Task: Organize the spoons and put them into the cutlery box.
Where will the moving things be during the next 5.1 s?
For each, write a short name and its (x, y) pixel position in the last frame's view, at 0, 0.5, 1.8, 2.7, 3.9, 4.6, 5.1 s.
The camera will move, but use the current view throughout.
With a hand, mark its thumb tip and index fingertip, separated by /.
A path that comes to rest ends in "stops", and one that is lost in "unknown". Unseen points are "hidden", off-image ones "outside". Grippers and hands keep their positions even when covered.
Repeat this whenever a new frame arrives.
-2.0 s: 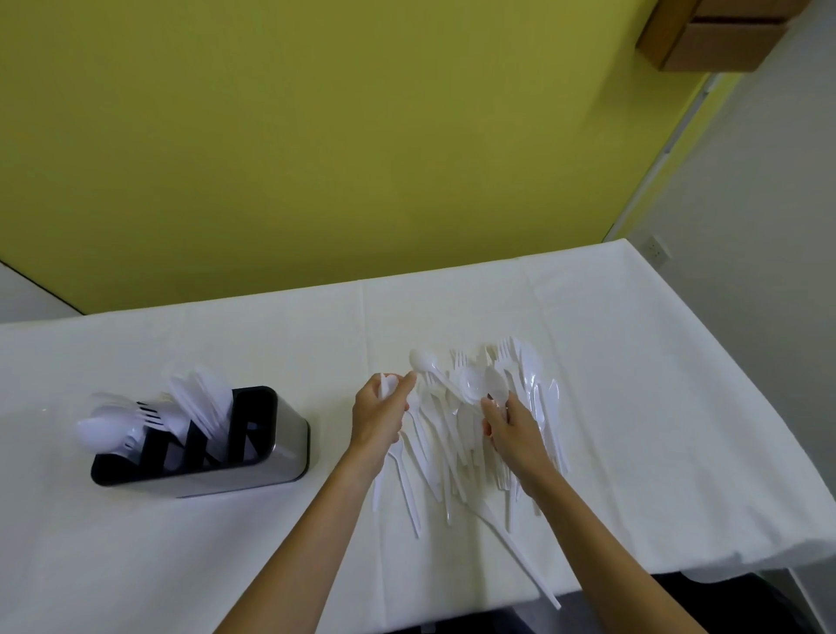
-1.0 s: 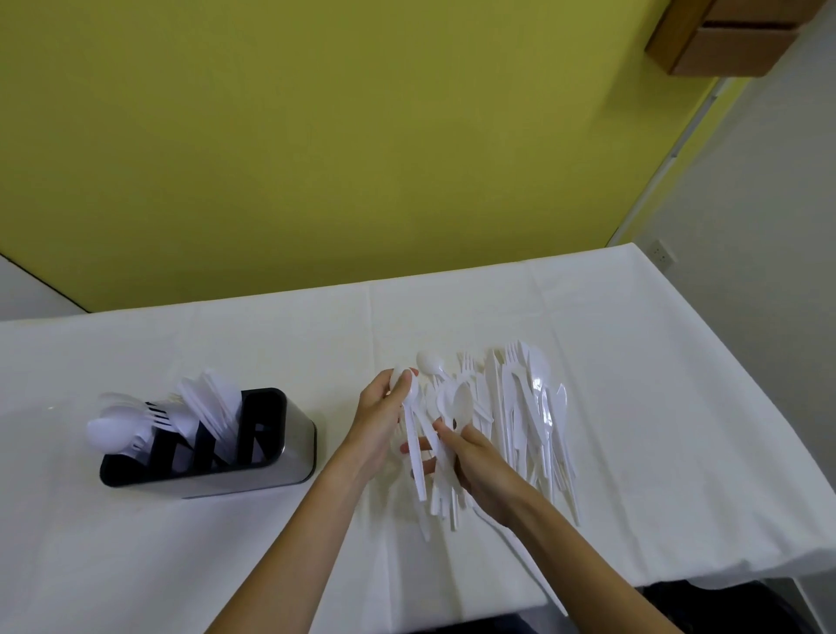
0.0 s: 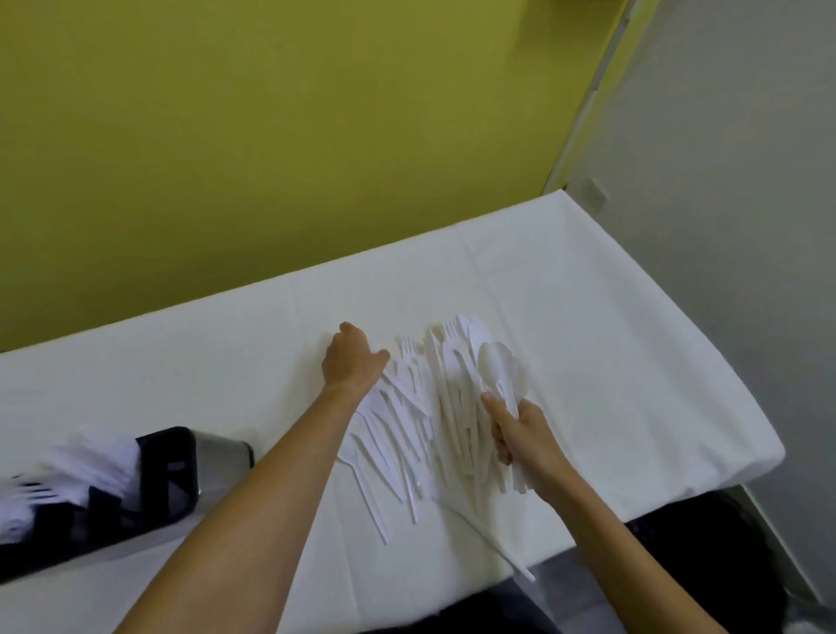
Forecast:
bunch of white plastic spoons: (509, 408) (483, 404) (390, 418) (310, 446) (217, 431) outside outside
left hand: (387, 347)/(350, 337) (393, 338)/(393, 338) (366, 347)/(366, 348) (259, 388)/(276, 382) (164, 374)/(171, 353) outside outside/(14, 473)
right hand: (486, 394)/(500, 423) (457, 384)/(444, 409) (360, 432)/(390, 459) (263, 457)/(288, 471) (192, 442)/(215, 460) outside outside

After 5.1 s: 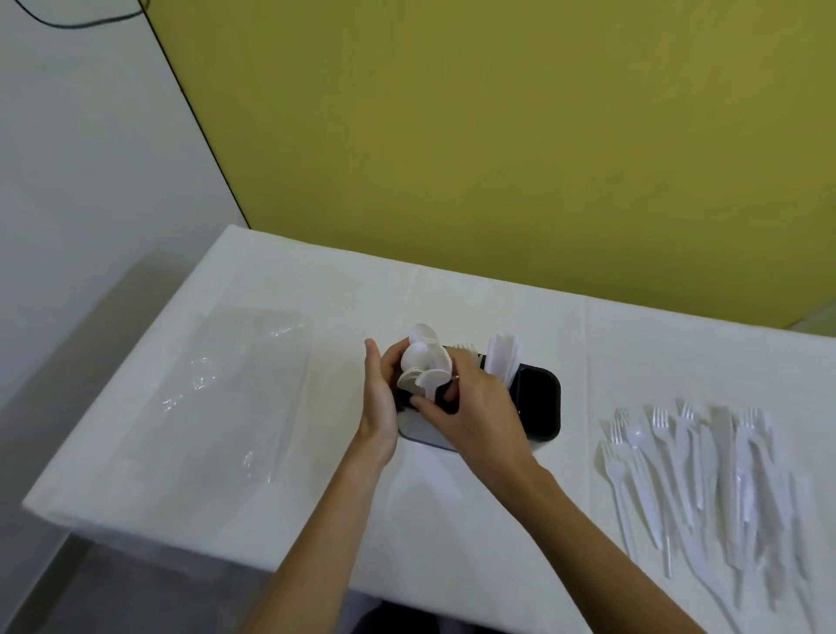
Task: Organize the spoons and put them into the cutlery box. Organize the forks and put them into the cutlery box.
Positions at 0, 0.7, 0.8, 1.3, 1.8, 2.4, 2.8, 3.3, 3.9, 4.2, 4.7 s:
bunch of white plastic forks: hidden hidden hidden hidden hidden hidden (602, 455) (612, 456) (623, 454) (625, 454) (636, 410)
left hand: (375, 339)/(429, 341) (373, 336)/(426, 336) (372, 333)/(426, 334) (372, 240)/(438, 227) (662, 320)/(662, 332) (612, 474)/(594, 468) (611, 435)/(597, 433) (613, 440)/(607, 429) (634, 414)/(610, 413) (646, 437)/(624, 433) (651, 396)/(642, 419)
right hand: (412, 391)/(432, 356) (447, 388)/(430, 335) (447, 394)/(434, 335) (433, 394)/(444, 331) (699, 469)/(724, 420) (714, 571)/(732, 574) (738, 525)/(747, 537) (680, 454)/(684, 452) (797, 495)/(792, 483) (773, 470)/(782, 472) (787, 474)/(809, 506)

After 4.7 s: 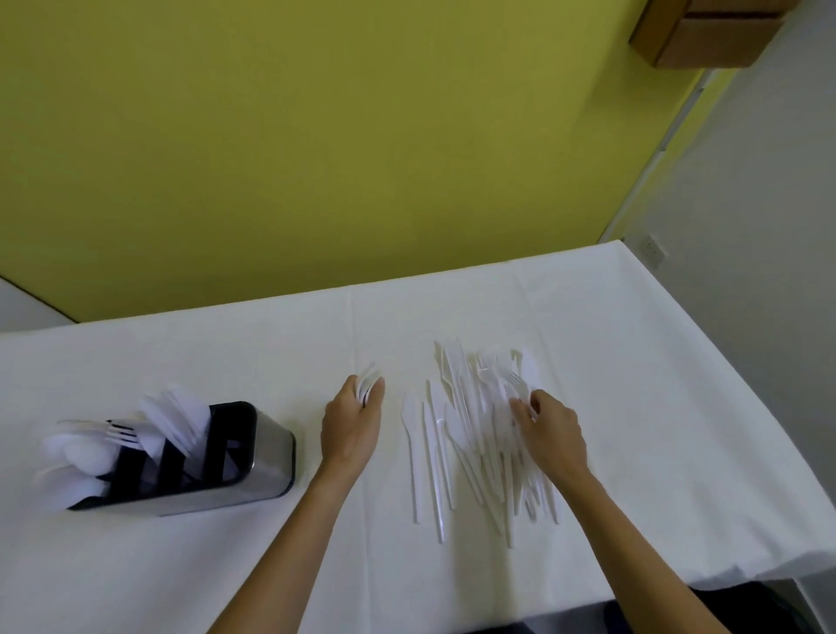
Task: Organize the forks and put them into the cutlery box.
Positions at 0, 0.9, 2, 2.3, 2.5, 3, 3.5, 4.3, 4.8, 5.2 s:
bunch of white plastic forks: (364, 399) (421, 422) (407, 383) (382, 388) (368, 397) (312, 435) (170, 392) (139, 451) stops
left hand: (377, 379)/(372, 405) (415, 334)/(428, 312) (401, 349)/(398, 329) (372, 351)/(361, 336) (354, 355)/(347, 328) (291, 390)/(282, 388) outside (32, 437)/(110, 412) outside/(47, 385) (225, 294)/(252, 281)
right hand: (520, 400)/(534, 424) (430, 403)/(399, 422) (377, 396)/(368, 399) (372, 411)/(371, 419) (355, 404)/(373, 439) (282, 439)/(287, 466) (136, 397)/(148, 419) (110, 459)/(129, 424) (156, 457)/(148, 422) (383, 409)/(376, 390)

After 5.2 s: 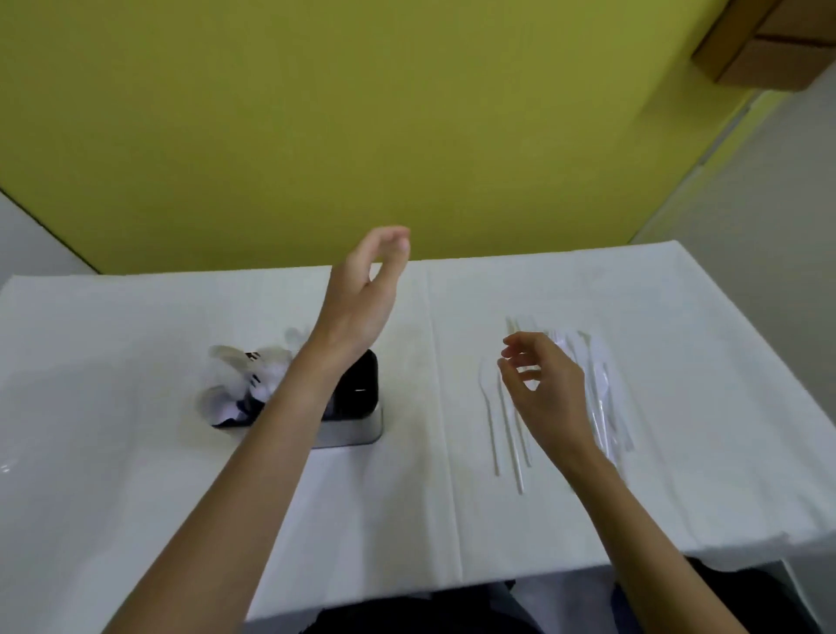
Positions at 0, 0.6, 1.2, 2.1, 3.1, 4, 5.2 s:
bunch of white plastic forks: hidden hidden hidden hidden (575, 375) (644, 385) (590, 393)
pile of white plastic knives and other cutlery: (575, 405) (575, 411) (564, 405) (566, 409) (544, 417) stops
left hand: (405, 239)/(416, 232) (583, 368)/(556, 344) (529, 379)/(524, 346) (525, 339)/(531, 355) (500, 365)/(494, 350) (486, 342)/(493, 336) (504, 331)/(481, 336)
right hand: (504, 361)/(504, 343) (593, 396)/(611, 381) (617, 379)/(622, 356) (620, 399)/(611, 393) (568, 350)/(571, 363) (643, 371)/(639, 372) (570, 388)/(584, 400)

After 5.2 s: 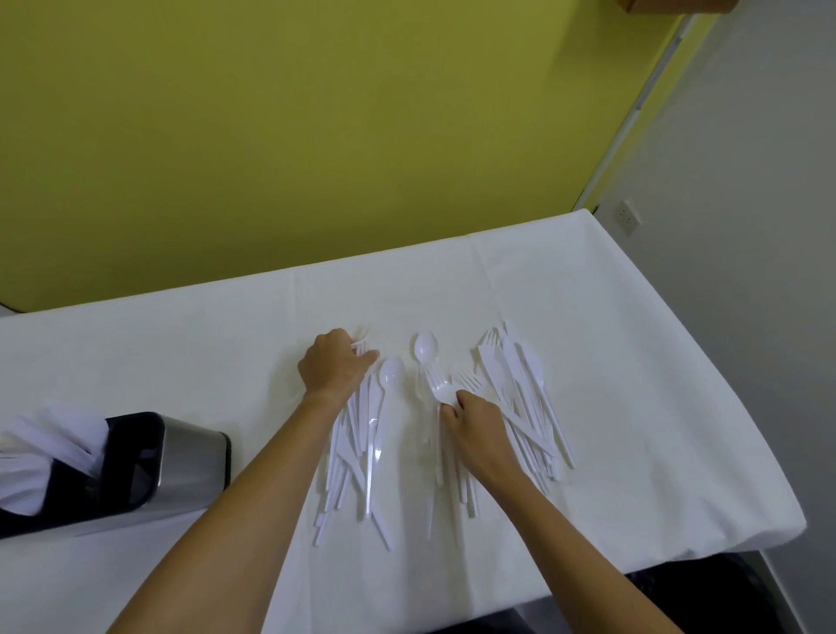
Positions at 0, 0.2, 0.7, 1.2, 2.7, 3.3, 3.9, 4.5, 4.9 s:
bunch of white plastic forks: (468, 412) (475, 409) (502, 399) (507, 408) (515, 375) (466, 437) (452, 439) (465, 432) (460, 434)
left hand: (376, 345)/(351, 354) (363, 341)/(354, 351) (350, 307)/(361, 306) (442, 391)/(412, 396) (379, 362)/(384, 379) (410, 354)/(419, 369) (432, 377)/(433, 379) (441, 354)/(430, 360) (459, 374)/(433, 382)
right hand: (449, 406)/(458, 423) (453, 403)/(463, 419) (488, 401)/(495, 410) (497, 410)/(518, 420) (491, 358)/(486, 368) (448, 407)/(421, 420) (444, 420)/(421, 439) (430, 436)/(446, 453) (423, 445)/(447, 459)

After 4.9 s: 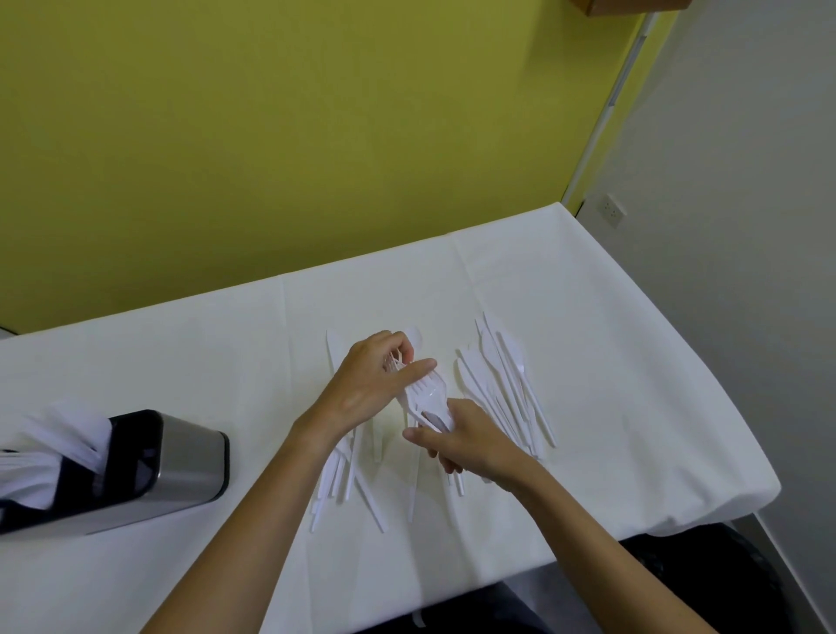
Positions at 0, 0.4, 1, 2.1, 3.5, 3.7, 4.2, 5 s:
bunch of white plastic forks: (438, 416) (437, 416) (436, 405) (401, 407) (39, 428) (38, 441) (41, 464) outside
left hand: (434, 360)/(411, 369) (440, 357)/(436, 369) (425, 353)/(414, 342) (407, 360)/(396, 362) outside outside/(29, 437) outside/(25, 439) outside/(22, 442)
right hand: (404, 427)/(426, 440) (404, 423)/(401, 389) (414, 406)/(440, 423) (377, 416)/(390, 449) (1, 431)/(20, 450) outside/(15, 458) (9, 490)/(18, 512) outside

